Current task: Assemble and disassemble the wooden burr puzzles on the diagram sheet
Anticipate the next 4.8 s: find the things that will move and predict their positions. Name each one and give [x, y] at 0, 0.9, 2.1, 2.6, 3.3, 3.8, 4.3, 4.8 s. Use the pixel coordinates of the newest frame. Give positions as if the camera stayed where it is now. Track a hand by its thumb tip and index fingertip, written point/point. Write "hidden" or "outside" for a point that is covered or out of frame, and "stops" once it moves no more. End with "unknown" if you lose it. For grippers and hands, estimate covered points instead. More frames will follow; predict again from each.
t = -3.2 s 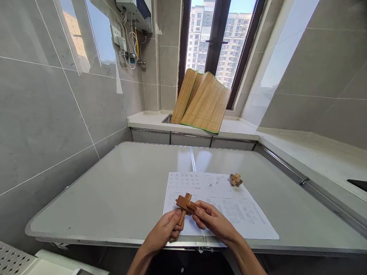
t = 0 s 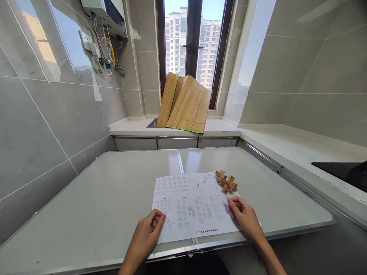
right hand: [228, 200]/[230, 208] [228, 200]/[230, 208] [228, 200]/[229, 207] [228, 200]/[230, 207] [228, 200]/[230, 208] [228, 200]/[229, 208] [228, 172]/[229, 176] [221, 175]/[223, 172]

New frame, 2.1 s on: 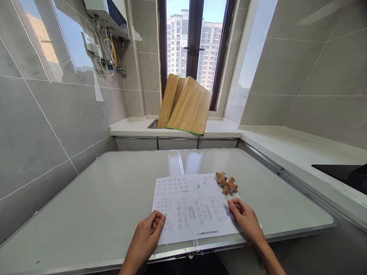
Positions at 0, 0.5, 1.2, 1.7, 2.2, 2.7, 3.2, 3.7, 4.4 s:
light wooden six-piece burr puzzle: [221, 178] [221, 178] [221, 178] [221, 178] [221, 178] [220, 178] [205, 175] [180, 208] [189, 222]
left hand: [167, 216]/[164, 227] [167, 217]/[164, 228] [167, 217]/[164, 227] [166, 217]/[164, 228] [166, 217]/[163, 229] [165, 218]/[163, 230] [165, 219]/[163, 230] [178, 220]/[169, 195] [200, 243]/[192, 208]
right hand: [228, 201]/[229, 209] [228, 201]/[230, 209] [228, 202]/[230, 209] [228, 201]/[230, 209] [229, 173]/[229, 177] [221, 176]/[223, 174] [211, 177]/[209, 172] [186, 212]/[187, 204] [193, 229]/[191, 234]

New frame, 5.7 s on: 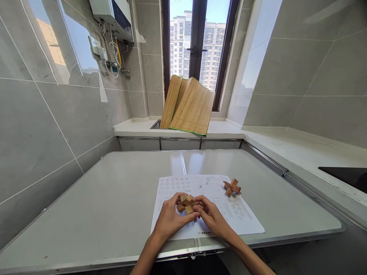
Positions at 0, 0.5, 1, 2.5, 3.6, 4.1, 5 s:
light wooden six-piece burr puzzle: [186, 205] [187, 196] [188, 192] [167, 196] [164, 182] [161, 182] [161, 182]
left hand: [197, 214]/[191, 200] [186, 208]/[180, 194] [184, 202]/[183, 195] [166, 206]/[161, 204] [170, 185]/[166, 174] [171, 186]/[175, 188] [174, 193]/[176, 200]
right hand: [195, 206]/[192, 205] [199, 196]/[195, 194] [196, 195]/[193, 193] [177, 201]/[178, 202] [213, 202]/[211, 206] stops

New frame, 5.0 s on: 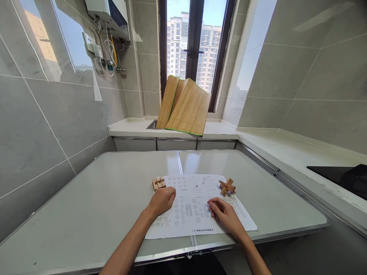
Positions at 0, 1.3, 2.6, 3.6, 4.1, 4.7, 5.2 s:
brown wooden cross burr puzzle: [227, 187] [227, 187] [227, 187] [227, 187] [227, 187] [222, 187] [183, 181]
left hand: [171, 194]/[173, 200] [171, 194]/[173, 201] [171, 194]/[172, 201] [171, 194]/[173, 201] [171, 194]/[173, 201] [172, 196]/[173, 202] [178, 187]/[179, 180]
right hand: [210, 202]/[208, 205] [210, 203]/[208, 205] [210, 203]/[209, 206] [226, 194]/[229, 190] [225, 197]/[228, 187] [228, 197]/[226, 186] [194, 184]/[190, 176]

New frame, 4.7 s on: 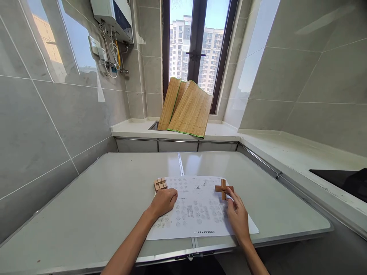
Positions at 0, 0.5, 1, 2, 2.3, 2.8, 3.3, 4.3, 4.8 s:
brown wooden cross burr puzzle: [224, 189] [185, 182] [174, 182] [183, 194] [182, 193] [187, 188] [185, 188] hidden hidden
brown notched wooden slat: hidden hidden hidden hidden hidden hidden hidden [179, 179] [185, 186]
brown slotted wooden slat: hidden hidden hidden hidden hidden hidden hidden [181, 178] [187, 186]
left hand: [173, 196]/[175, 203] [180, 188]/[181, 181] [178, 189]/[174, 176] [186, 207]/[184, 184] [187, 205]/[184, 181] [183, 191]/[183, 182] [179, 186]/[182, 187] [174, 181]/[176, 180] [180, 186]/[181, 186]
right hand: [230, 199]/[228, 188] [196, 185]/[192, 177] [185, 188]/[181, 184] [190, 194]/[186, 193] [188, 196]/[185, 194] [190, 192]/[188, 190] [190, 192]/[188, 190] [193, 191]/[191, 196] [196, 188]/[193, 191]

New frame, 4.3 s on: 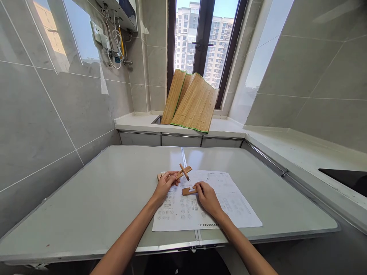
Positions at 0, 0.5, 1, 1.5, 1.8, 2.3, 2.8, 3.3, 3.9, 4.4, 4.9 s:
brown notched wooden slat: [182, 173] [189, 180] [192, 184] [193, 183] [193, 184] [193, 184] [192, 184] [180, 176] [182, 200] [185, 203] [184, 203]
brown slotted wooden slat: [185, 172] [190, 180] [194, 183] [201, 183] [203, 183] [204, 185] [202, 185] [210, 180] [189, 188] [191, 191] [186, 190]
left hand: [178, 174]/[179, 174] [183, 180]/[184, 180] [186, 184]/[188, 183] [186, 184]/[188, 183] [187, 184]/[189, 183] [187, 184]/[188, 183] [186, 184]/[187, 183] [174, 177]/[177, 177] [179, 190]/[179, 192] [183, 193]/[183, 190] [190, 208]/[187, 190]
right hand: [197, 185]/[194, 190] [199, 182]/[196, 185] [202, 178]/[191, 185] [203, 180]/[200, 184] [204, 179]/[202, 184] [205, 180]/[203, 185] [204, 181]/[200, 184] [210, 178]/[206, 181] [190, 186]/[190, 189] [204, 200]/[200, 194] [221, 206]/[217, 202]

